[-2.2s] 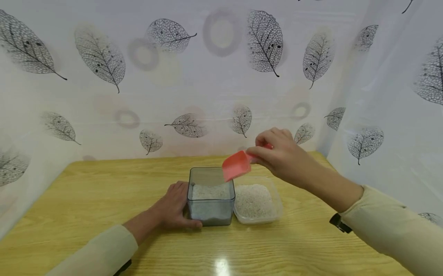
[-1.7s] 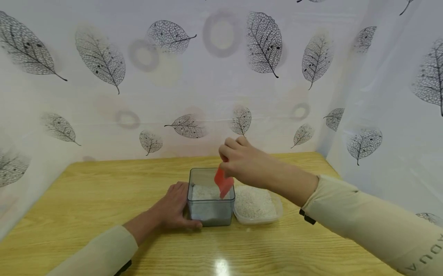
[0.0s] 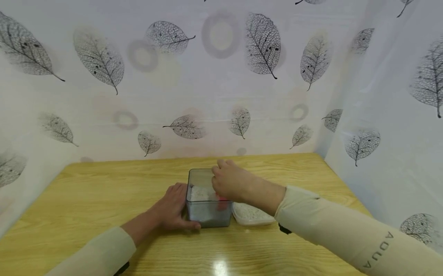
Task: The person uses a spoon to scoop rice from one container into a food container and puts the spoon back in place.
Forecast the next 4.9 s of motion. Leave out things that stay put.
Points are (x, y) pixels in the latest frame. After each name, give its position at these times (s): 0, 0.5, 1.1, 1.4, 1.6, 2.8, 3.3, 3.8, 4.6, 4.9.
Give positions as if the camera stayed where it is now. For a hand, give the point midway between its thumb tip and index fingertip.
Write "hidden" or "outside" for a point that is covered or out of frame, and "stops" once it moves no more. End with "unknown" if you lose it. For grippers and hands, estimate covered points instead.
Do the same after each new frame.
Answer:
red plastic scoop: (222, 202) (219, 199) (215, 197) (214, 195) (212, 194) (209, 184) (215, 180) (226, 171) (261, 174) (265, 184)
right hand: (220, 186) (220, 187) (216, 191) (215, 191) (214, 191) (218, 181) (227, 178) (239, 170) (274, 174) (276, 184)

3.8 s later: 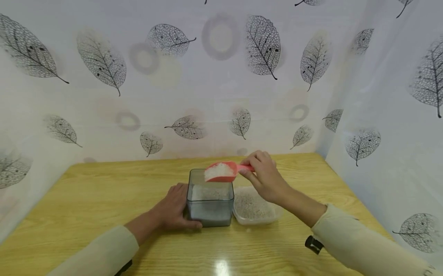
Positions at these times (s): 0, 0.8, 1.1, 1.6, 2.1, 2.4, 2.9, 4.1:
red plastic scoop: (226, 171) (261, 174) (265, 184) (265, 196) (270, 195) (273, 192) (266, 171) (218, 184)
right hand: (239, 170) (274, 174) (277, 183) (276, 194) (278, 192) (283, 189) (279, 169) (226, 180)

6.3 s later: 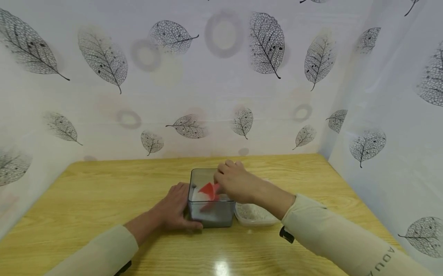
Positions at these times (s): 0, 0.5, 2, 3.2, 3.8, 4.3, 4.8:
red plastic scoop: (210, 192) (208, 192) (210, 183) (224, 173) (244, 168) (261, 172) (284, 179)
right hand: (216, 190) (216, 189) (220, 180) (238, 173) (257, 171) (274, 175) (296, 181)

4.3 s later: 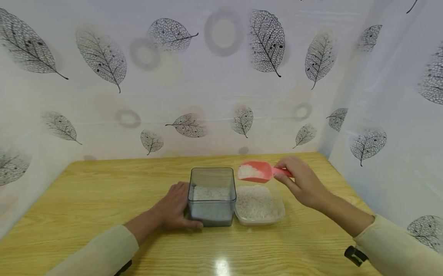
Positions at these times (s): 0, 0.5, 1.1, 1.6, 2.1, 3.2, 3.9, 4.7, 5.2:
red plastic scoop: (261, 172) (284, 178) (294, 188) (295, 186) (283, 179) (224, 185) (211, 199) (207, 193) (209, 188)
right hand: (274, 174) (296, 180) (306, 188) (307, 187) (297, 179) (232, 183) (215, 197) (214, 191) (218, 186)

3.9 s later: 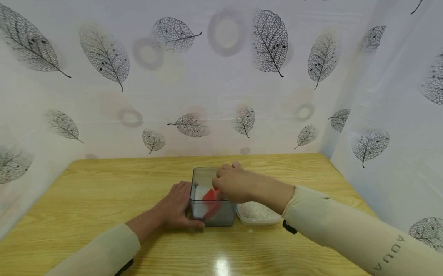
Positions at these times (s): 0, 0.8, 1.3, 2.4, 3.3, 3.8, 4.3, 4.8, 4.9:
red plastic scoop: (213, 199) (209, 192) (211, 188) (220, 180) (256, 166) (272, 176) (282, 182) (286, 175) (279, 170)
right hand: (217, 197) (216, 191) (220, 186) (232, 180) (269, 169) (284, 178) (292, 182) (294, 173) (290, 168)

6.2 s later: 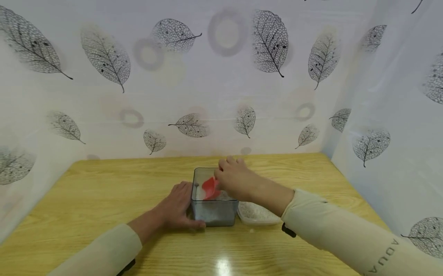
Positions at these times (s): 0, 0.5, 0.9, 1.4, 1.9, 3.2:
red plastic scoop: (211, 188) (210, 187) (212, 184) (218, 179) (230, 168) (267, 180)
right hand: (218, 186) (216, 184) (221, 181) (229, 177) (244, 168) (278, 179)

